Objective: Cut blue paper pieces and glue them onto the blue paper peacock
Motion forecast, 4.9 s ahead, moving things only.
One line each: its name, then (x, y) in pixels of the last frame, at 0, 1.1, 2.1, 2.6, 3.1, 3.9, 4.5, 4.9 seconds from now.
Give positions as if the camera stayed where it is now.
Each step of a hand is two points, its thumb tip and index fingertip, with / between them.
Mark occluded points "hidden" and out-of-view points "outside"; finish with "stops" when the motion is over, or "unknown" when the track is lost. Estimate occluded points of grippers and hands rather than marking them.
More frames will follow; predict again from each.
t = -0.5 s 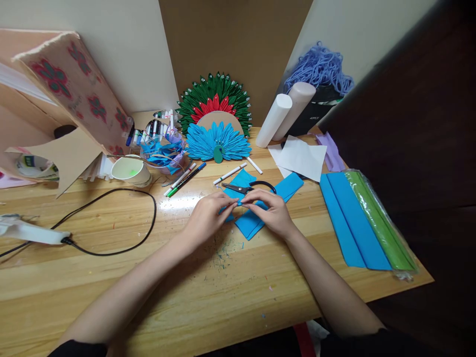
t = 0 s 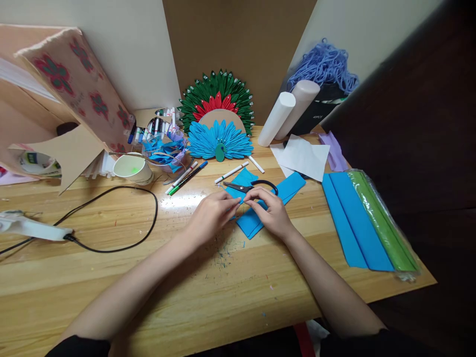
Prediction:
small blue paper petal: (242, 201) (243, 201) (243, 203) (243, 202) (245, 202) (243, 201) (242, 202) (242, 213)
left hand: (239, 208)/(243, 207) (239, 206)/(242, 204) (245, 207)/(244, 213) (245, 203)/(238, 206) (247, 204)/(239, 206) (243, 194)/(240, 203) (243, 199)/(237, 210) (244, 208)/(239, 215)
right hand: (247, 200)/(245, 202) (248, 202)/(246, 197) (245, 205)/(243, 197) (246, 202)/(245, 191) (246, 201)/(247, 192) (251, 202)/(250, 200) (250, 203)/(245, 200) (239, 202)/(241, 206)

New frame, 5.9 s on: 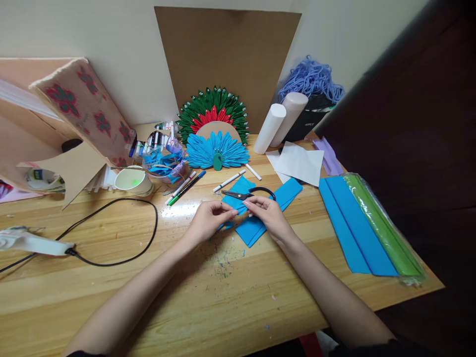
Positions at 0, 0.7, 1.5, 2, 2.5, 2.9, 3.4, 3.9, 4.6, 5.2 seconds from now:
small blue paper petal: (241, 210) (226, 207) (2, 292) (8, 294) (8, 293) (7, 294) (4, 295) (10, 293) (32, 289) (33, 290)
white hot glue gun: (31, 241) (31, 241) (18, 256) (27, 277) (27, 276) (23, 277) (34, 258) (26, 244) (15, 248) (15, 248)
left hand: (240, 212)/(236, 217) (220, 210)/(219, 216) outside/(10, 300) outside/(12, 303) outside/(13, 300) outside/(14, 300) outside/(9, 303) outside/(12, 302) (18, 299)/(31, 299) (17, 299)/(29, 300)
right hand: (243, 203)/(244, 203) (235, 203)/(231, 203) (23, 266)/(40, 262) (36, 285)/(62, 282) (38, 283)/(70, 279) (37, 281)/(70, 277) (42, 265)/(65, 264) (42, 247)/(51, 235) (46, 278)/(51, 276) (52, 276)/(54, 276)

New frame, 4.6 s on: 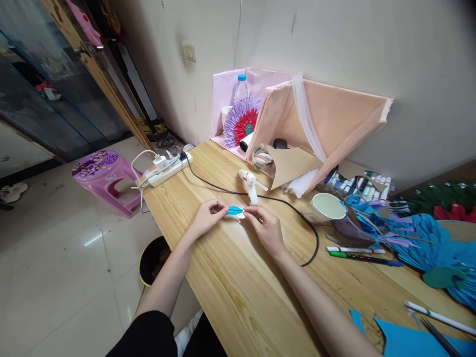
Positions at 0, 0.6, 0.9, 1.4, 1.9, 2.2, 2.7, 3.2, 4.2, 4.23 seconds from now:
left hand: (230, 209)/(228, 212) (231, 209)/(228, 213) (231, 209)/(228, 212) (231, 210)/(229, 213) (231, 211)/(229, 214) (234, 214)/(233, 208) (236, 218)/(236, 213) stops

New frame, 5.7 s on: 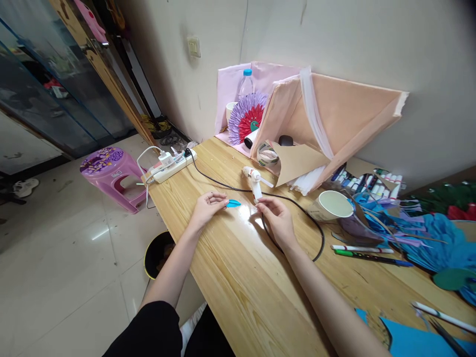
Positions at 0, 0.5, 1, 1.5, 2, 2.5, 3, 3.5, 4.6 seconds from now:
small blue paper petal: (233, 203) (221, 195) (221, 197) (221, 197) (221, 196) (217, 193) (228, 200) (381, 262) outside
white hot glue gun: (254, 180) (254, 182) (249, 204) (250, 205) (250, 206) (256, 191) (242, 186) (243, 180) (243, 180)
blue paper peacock: (448, 250) (448, 250) (448, 250) (448, 250) (448, 250) (448, 250) (448, 250) (448, 250) outside
left hand: (229, 202)/(225, 197) (219, 194)/(213, 192) (219, 195)/(213, 192) (219, 195)/(214, 193) (219, 194)/(212, 192) (213, 191)/(207, 188) (221, 200)/(214, 191) (375, 256)/(350, 218) outside
right hand: (260, 204)/(260, 201) (250, 192)/(250, 192) (248, 216)/(248, 224) (250, 217)/(249, 225) (249, 217)/(249, 227) (251, 200)/(247, 205) (244, 202)/(246, 197) outside outside

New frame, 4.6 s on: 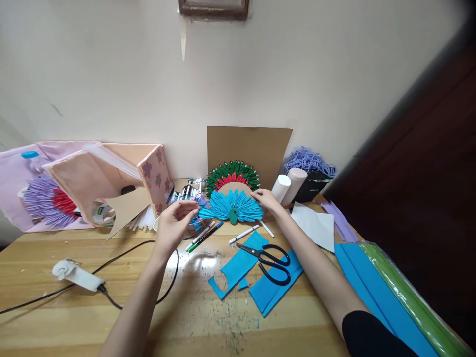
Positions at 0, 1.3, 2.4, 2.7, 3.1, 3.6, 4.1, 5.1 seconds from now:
small blue paper petal: (202, 203) (267, 248) hidden hidden hidden hidden hidden hidden
blue paper peacock: (233, 204) (236, 300) stops
left hand: (200, 210)/(197, 205) (270, 258)/(274, 247) (269, 296)/(269, 296) (270, 297)/(268, 298) (269, 296)/(267, 296) (267, 292)/(268, 291) (260, 310)/(262, 303) (261, 310)/(269, 302)
right hand: (251, 192)/(251, 197) (269, 266)/(272, 257) (287, 285)/(289, 285) (281, 288)/(282, 288) (276, 291)/(277, 290) (279, 293)/(276, 292) (273, 297)/(271, 298) (272, 296)/(268, 296)

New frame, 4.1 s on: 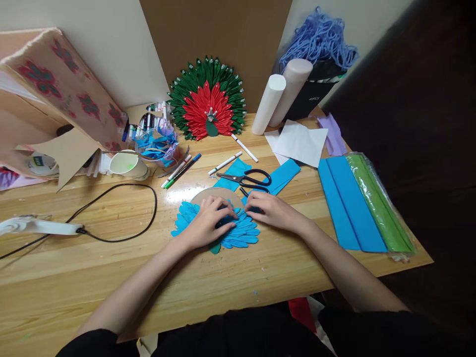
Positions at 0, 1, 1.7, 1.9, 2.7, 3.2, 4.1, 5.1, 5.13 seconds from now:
left hand: (235, 225)/(238, 219) (236, 225)/(244, 218) (233, 227)/(241, 227) (233, 228)/(242, 226) (233, 228)/(240, 227) (235, 228)/(242, 227) (232, 227)/(236, 228) (233, 229)/(239, 230) (233, 229)/(240, 230)

